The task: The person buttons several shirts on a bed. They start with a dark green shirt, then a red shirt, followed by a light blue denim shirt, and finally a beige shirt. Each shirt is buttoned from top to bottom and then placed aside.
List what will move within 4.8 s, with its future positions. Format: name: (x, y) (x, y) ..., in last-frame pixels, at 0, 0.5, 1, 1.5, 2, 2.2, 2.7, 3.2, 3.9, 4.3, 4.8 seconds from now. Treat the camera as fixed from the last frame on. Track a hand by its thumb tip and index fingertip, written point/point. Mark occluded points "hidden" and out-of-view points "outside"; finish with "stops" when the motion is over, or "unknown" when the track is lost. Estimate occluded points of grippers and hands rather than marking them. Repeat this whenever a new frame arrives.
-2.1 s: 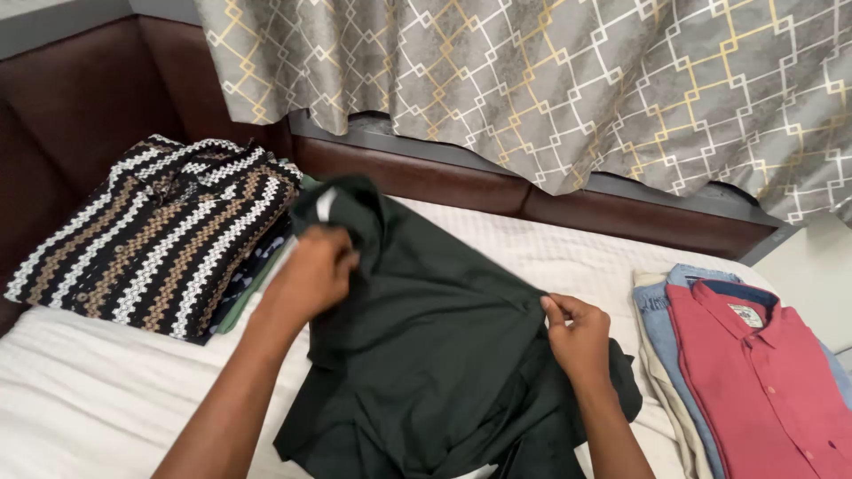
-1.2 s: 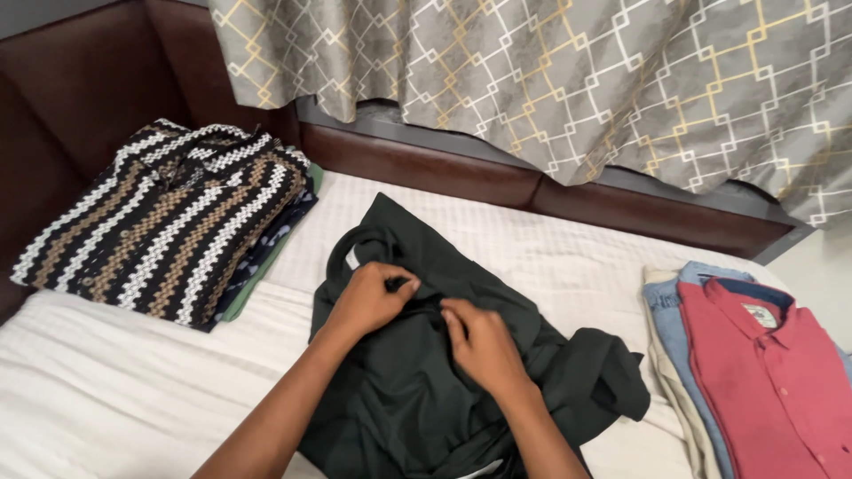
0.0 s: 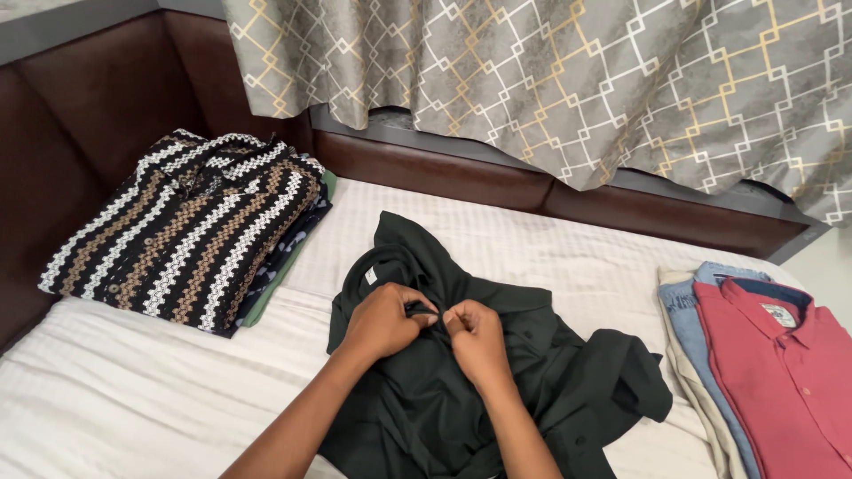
left hand: (430, 321)/(428, 313) (429, 312)/(431, 308) (438, 337)/(441, 319) (442, 322)/(433, 319) (439, 318)/(440, 310) (437, 318)/(442, 314) (445, 325)/(439, 325) (438, 329)/(445, 328) (443, 329)/(446, 319) (465, 326)/(455, 321) (464, 330)/(445, 321)
right hand: (445, 313)/(445, 324) (455, 303)/(448, 309) (474, 289)/(466, 294) (447, 311)/(451, 309) (459, 309)/(462, 317) (454, 314)/(455, 325) (451, 312)/(448, 325) (451, 314)/(448, 319) (489, 286)/(482, 296) (470, 303)/(476, 301) (466, 310)/(462, 316)

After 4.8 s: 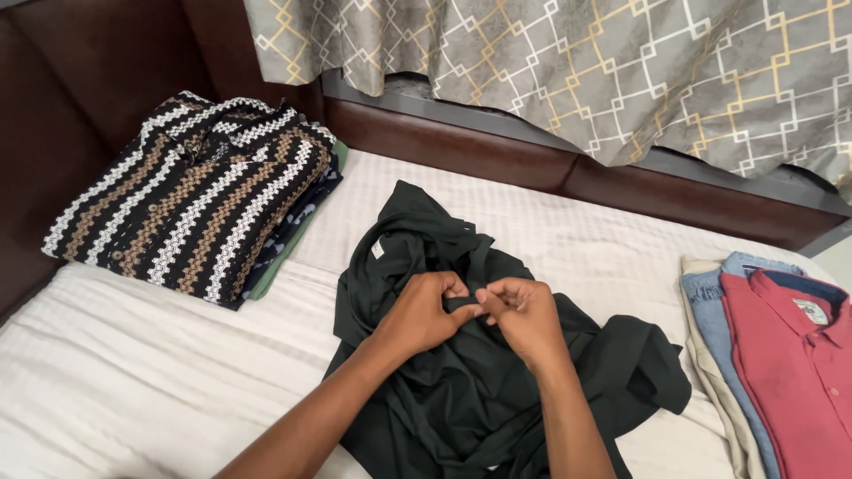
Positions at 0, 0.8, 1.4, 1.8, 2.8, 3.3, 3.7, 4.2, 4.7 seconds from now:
left hand: (477, 313)/(457, 302) (468, 299)/(464, 294) (463, 305)/(462, 305) (452, 300)/(458, 297) (468, 297)/(465, 295) (471, 308)/(463, 303) (485, 314)/(475, 302) (474, 313)/(475, 311) (451, 314)/(459, 309)
right hand: (479, 293)/(475, 298) (481, 295)/(477, 297) (476, 302)/(474, 303) (499, 290)/(493, 288) (479, 300)/(478, 297) (492, 299)/(498, 302) (489, 305)/(488, 301) (490, 310)/(491, 322) (529, 272)/(526, 274)

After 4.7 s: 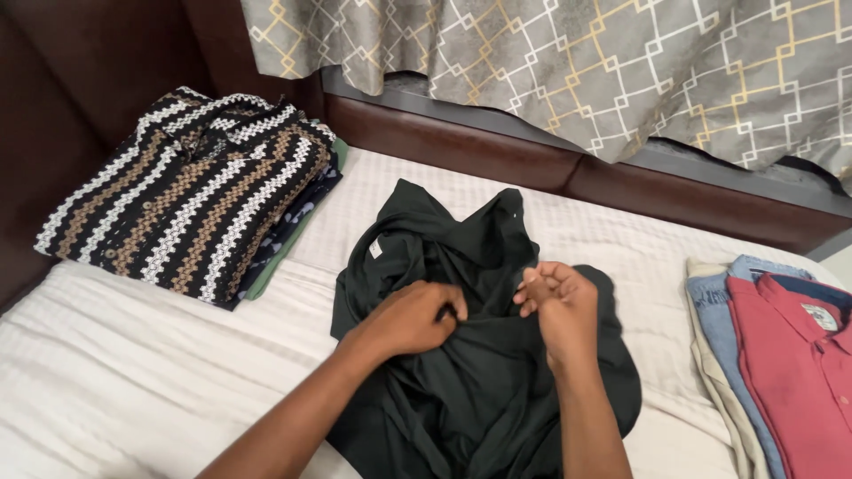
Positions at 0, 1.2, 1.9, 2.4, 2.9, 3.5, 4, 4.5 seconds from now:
left hand: (449, 314)/(457, 310) (454, 276)/(445, 292) (488, 301)/(489, 294) (483, 299)/(486, 300) (458, 296)/(470, 297) (509, 336)/(483, 333) (495, 323)/(476, 318) (486, 309)/(493, 311)
right hand: (528, 271)/(524, 274) (578, 358)/(630, 403) (493, 303)/(495, 304) (504, 294)/(500, 294) (532, 287)/(523, 286) (531, 280)/(524, 281) (508, 311)/(504, 313) (501, 303)/(506, 315)

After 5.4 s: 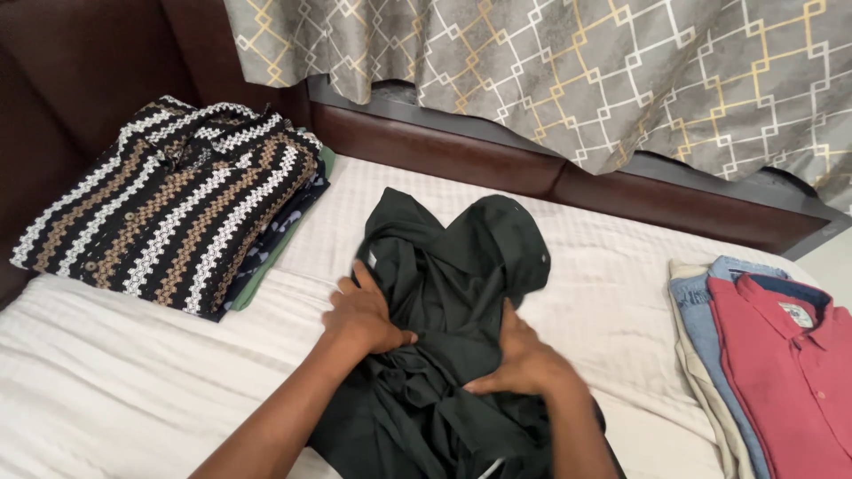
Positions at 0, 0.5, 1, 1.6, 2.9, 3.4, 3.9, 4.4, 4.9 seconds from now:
dark green shirt: (450, 346) (456, 343) (581, 295) (462, 342) (585, 229) (674, 222) (715, 212) (688, 223) (688, 223)
red shirt with navy inner collar: (795, 386) (795, 386) (795, 386) (795, 386) (795, 386) (795, 386) (821, 421) outside hidden
left hand: (416, 341)/(352, 263) (441, 336)/(452, 320) (467, 334)/(464, 312) (422, 337)/(432, 279) (557, 269)/(594, 204) (659, 276)/(677, 246) (751, 277)/(752, 260) outside unknown
right hand: (469, 393)/(512, 297) (468, 325)/(458, 272) (510, 293)/(516, 266) (496, 349)/(499, 303) (594, 263)/(620, 229) (711, 286)/(735, 258) (827, 315)/(851, 312) outside outside

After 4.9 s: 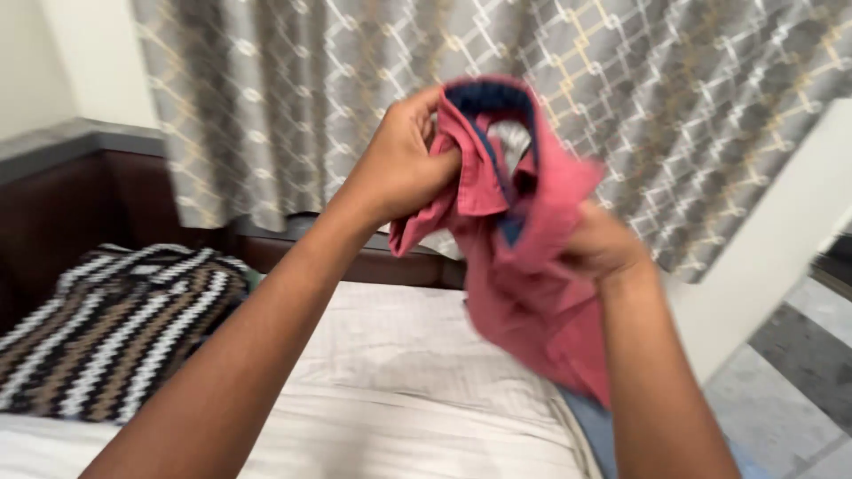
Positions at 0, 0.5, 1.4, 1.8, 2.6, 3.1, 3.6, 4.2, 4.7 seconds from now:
red shirt with navy inner collar: (526, 246) (380, 400) (382, 395) (410, 389) (361, 425) (369, 424) (374, 412) stops
left hand: (476, 142)/(489, 105) (304, 360)/(317, 370) (289, 342)/(326, 344) (341, 409)/(376, 387) (269, 409)/(267, 406) (278, 383)/(287, 381) (298, 378)/(296, 368) (317, 395)/(316, 397) (321, 399)/(317, 406)
right hand: (525, 181)/(530, 154) (443, 350)/(436, 352) (518, 438)/(488, 405) (546, 332)/(533, 332) (370, 380)/(363, 372) (345, 416)/(352, 401) (320, 405)/(319, 392) (337, 383)/(332, 391) (336, 387)/(332, 398)

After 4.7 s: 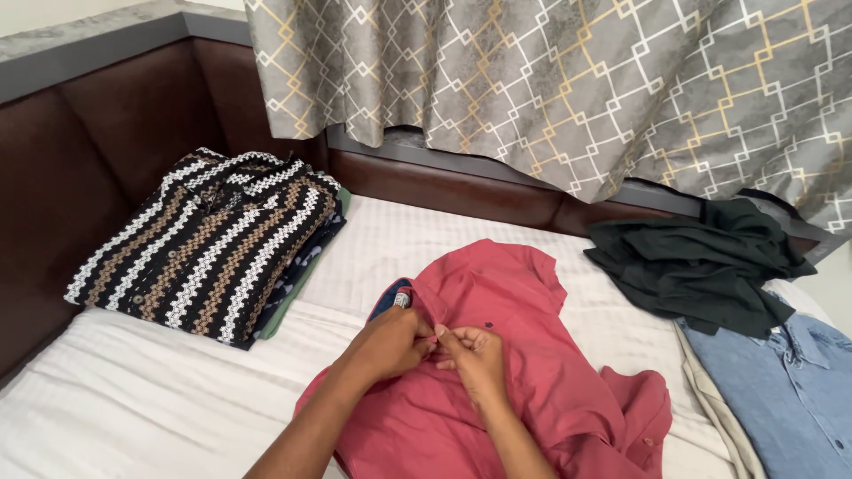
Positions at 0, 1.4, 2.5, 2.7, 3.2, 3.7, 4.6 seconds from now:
red shirt with navy inner collar: (493, 370) (495, 379) (491, 381) (490, 383) stops
left hand: (430, 342)/(423, 347) (389, 309)/(387, 312) (439, 329)/(430, 334) (440, 334)/(434, 333) (437, 344)/(438, 344) (434, 342)/(435, 343) (466, 371)/(452, 372)
right hand: (441, 326)/(435, 338) (493, 313)/(486, 320) (443, 338)/(441, 335) (448, 340)/(448, 339) (459, 337)/(453, 347) (453, 337)/(449, 340) (484, 310)/(480, 311)

